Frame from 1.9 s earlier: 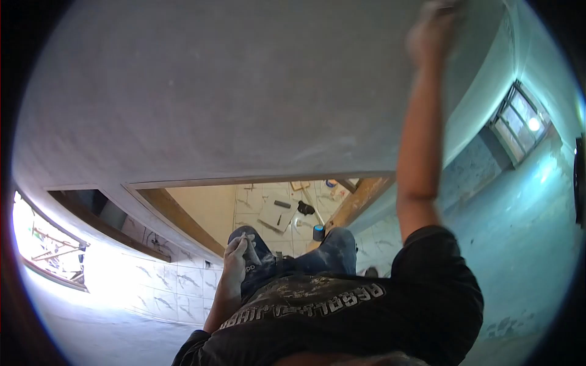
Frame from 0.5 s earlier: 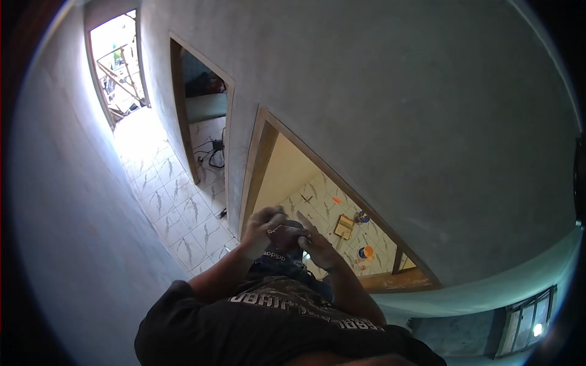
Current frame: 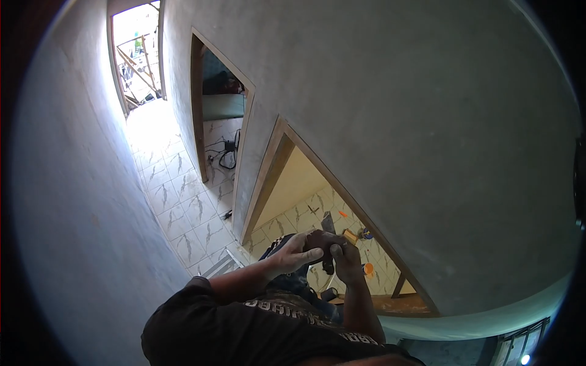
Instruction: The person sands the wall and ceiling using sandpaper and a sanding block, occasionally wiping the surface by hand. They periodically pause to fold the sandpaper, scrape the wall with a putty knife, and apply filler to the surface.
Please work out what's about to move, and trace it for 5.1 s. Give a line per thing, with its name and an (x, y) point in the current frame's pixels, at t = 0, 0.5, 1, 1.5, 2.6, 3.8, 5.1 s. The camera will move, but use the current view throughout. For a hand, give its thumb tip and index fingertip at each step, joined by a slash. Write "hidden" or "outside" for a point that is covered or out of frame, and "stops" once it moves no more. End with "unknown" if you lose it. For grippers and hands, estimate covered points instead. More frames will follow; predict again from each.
folded reddish-brown sandpaper: (320, 242) (246, 67) outside outside (470, 90) (449, 286) (556, 179)
metal putty knife: (328, 227) (505, 250) (505, 242) (499, 245) (504, 262) (355, 251) (327, 238)
left hand: (322, 248)/(331, 242) (249, 58)/(248, 57) outside (335, 2)/outside (479, 103)/(482, 76) (353, 233)/(364, 241) (328, 218)/(337, 228)
right hand: (333, 244)/(326, 242) (489, 251)/(501, 241) (487, 244)/(500, 233) (483, 250)/(492, 238) (481, 255)/(504, 253) (439, 301)/(442, 290) unknown

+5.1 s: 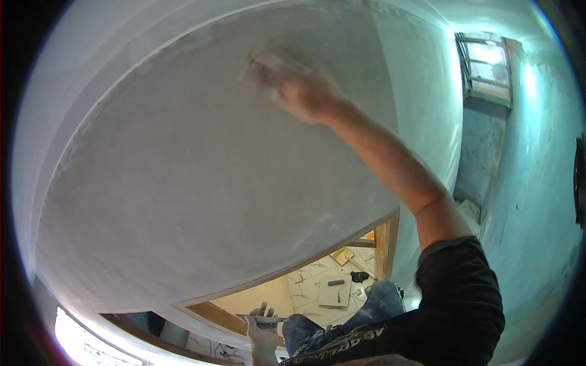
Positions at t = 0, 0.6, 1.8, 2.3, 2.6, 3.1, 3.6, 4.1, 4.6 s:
folded reddish-brown sandpaper: (260, 70) (337, 156) (396, 199) (357, 217) (333, 236) (258, 259) (220, 274) (262, 343) (264, 328)
metal putty knife: (262, 319) (262, 322) (254, 334) (251, 340) (245, 344) (251, 361) outside (248, 352) (279, 335)
left hand: (245, 314)/(256, 310) (246, 316)/(257, 314) (237, 328)/(248, 325) (235, 334)/(245, 331) (232, 340)/(240, 336) (238, 359)/(247, 352) outside/(245, 362) (248, 358)/(250, 349) (270, 335)/(259, 322)
right hand: (331, 31)/(334, 29) (339, 180)/(349, 161) (384, 207)/(396, 196) (333, 237)/(338, 226) (313, 264)/(308, 254) (260, 278)/(248, 271) (238, 289)/(225, 290) (264, 336)/(263, 338) (264, 318)/(253, 336)

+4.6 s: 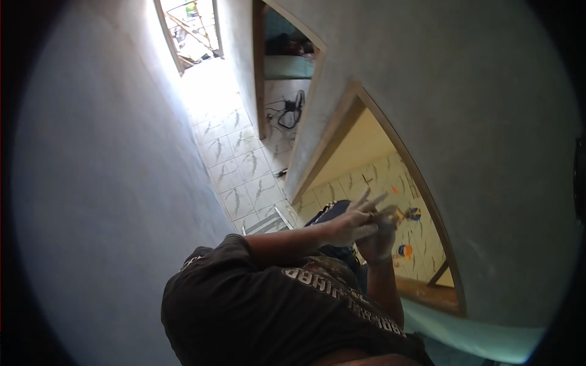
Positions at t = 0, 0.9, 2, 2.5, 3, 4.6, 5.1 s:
folded reddish-brown sandpaper: (381, 218) (386, 163) (474, 55) (473, 167) hidden hidden hidden
metal putty knife: (359, 222) (397, 263) (414, 281) (413, 289) (409, 312) (394, 336) (394, 331)
left hand: (373, 227)/(386, 210) (394, 169)/(396, 155) (458, 38)/(468, 31) (459, 167)/(476, 163) (418, 105)/(425, 97) unknown
right hand: (392, 214)/(363, 203) (402, 266)/(395, 260) (419, 283)/(415, 278) (419, 290)/(415, 288) (411, 310)/(407, 308) (398, 336)/(392, 337) (399, 332)/(393, 332)

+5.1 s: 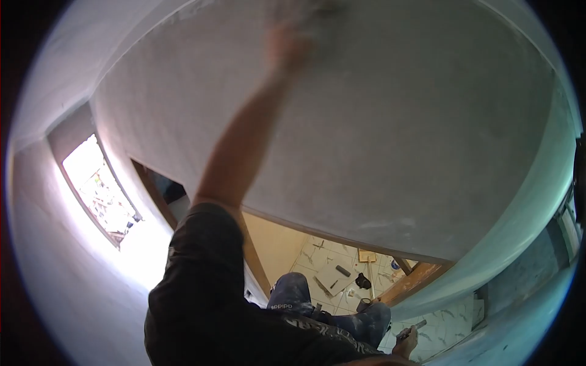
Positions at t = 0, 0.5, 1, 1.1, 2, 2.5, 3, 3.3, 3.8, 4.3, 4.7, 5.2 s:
folded reddish-brown sandpaper: (318, 15) (222, 138) (332, 297) (331, 301) (326, 312) (376, 299) (463, 278) (512, 228) (515, 199) (531, 203) (536, 178) (552, 143)
metal putty knife: (411, 329) (407, 301) (373, 310) (369, 310) (319, 282) (292, 265) (309, 260) (323, 207) (325, 190) (329, 189) (327, 188) (346, 193)
left hand: (313, 28)/(319, 7) (221, 144)/(223, 132) (329, 294)/(335, 289) (330, 296)/(336, 291) (327, 304)/(341, 304) (285, 249)/(293, 251) (319, 240)/(319, 236) (330, 184)/(331, 180) (315, 161)/(315, 172) (315, 156)/(320, 174) (315, 155)/(320, 172) (352, 169)/(330, 149)
right hand: (416, 326)/(411, 330) (411, 298)/(408, 305) (378, 310)/(381, 300) (372, 308)/(378, 294) (330, 315)/(327, 305) (381, 302)/(379, 292) (466, 280)/(466, 274) (506, 236)/(512, 228) (517, 213)/(519, 206) (512, 206)/(516, 196) (525, 191)/(529, 176) (542, 156)/(542, 140)

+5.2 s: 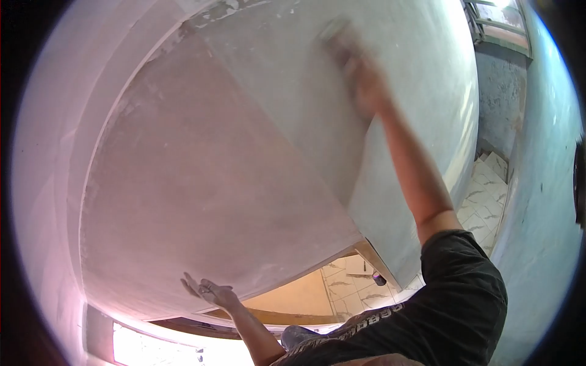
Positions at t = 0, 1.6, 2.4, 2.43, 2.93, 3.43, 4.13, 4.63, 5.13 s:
folded reddish-brown sandpaper: (339, 44) (375, 217) (395, 212) (411, 203) (440, 131) (392, 126) outside (373, 174) (299, 29)
metal putty knife: (214, 290) (279, 235) (297, 233) (297, 232) (291, 227) (277, 226) (272, 226) (271, 227) (272, 232)
left hand: (199, 282)/(188, 275) (279, 221)/(238, 205) (292, 215)/(253, 195) (292, 216)/(253, 197) (285, 218)/(245, 198) (281, 228)/(244, 207) (281, 234)/(248, 213) (279, 235)/(247, 213) (280, 232)/(253, 207)
right hand: (335, 83)/(322, 62) (385, 209)/(386, 194) (406, 213)/(404, 203) (413, 205)/(409, 197) (432, 140)/(427, 132) (398, 141)/(392, 122) (383, 14)/(372, 9) (394, 164)/(390, 147) (316, 45)/(299, 35)

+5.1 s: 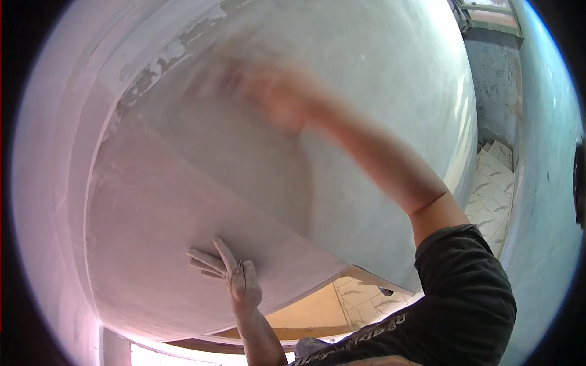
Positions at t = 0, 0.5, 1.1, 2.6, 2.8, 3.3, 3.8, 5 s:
folded reddish-brown sandpaper: (223, 81) (240, 39) (185, 58) (143, 118) outside (172, 43) (188, 45) outside
right hand: (241, 94)/(226, 85) (250, 71)/(230, 63) (204, 65)/(188, 47) (169, 111)/(155, 92) outside (160, 65)/(172, 42) (170, 52)/(186, 27) (332, 1)/outside

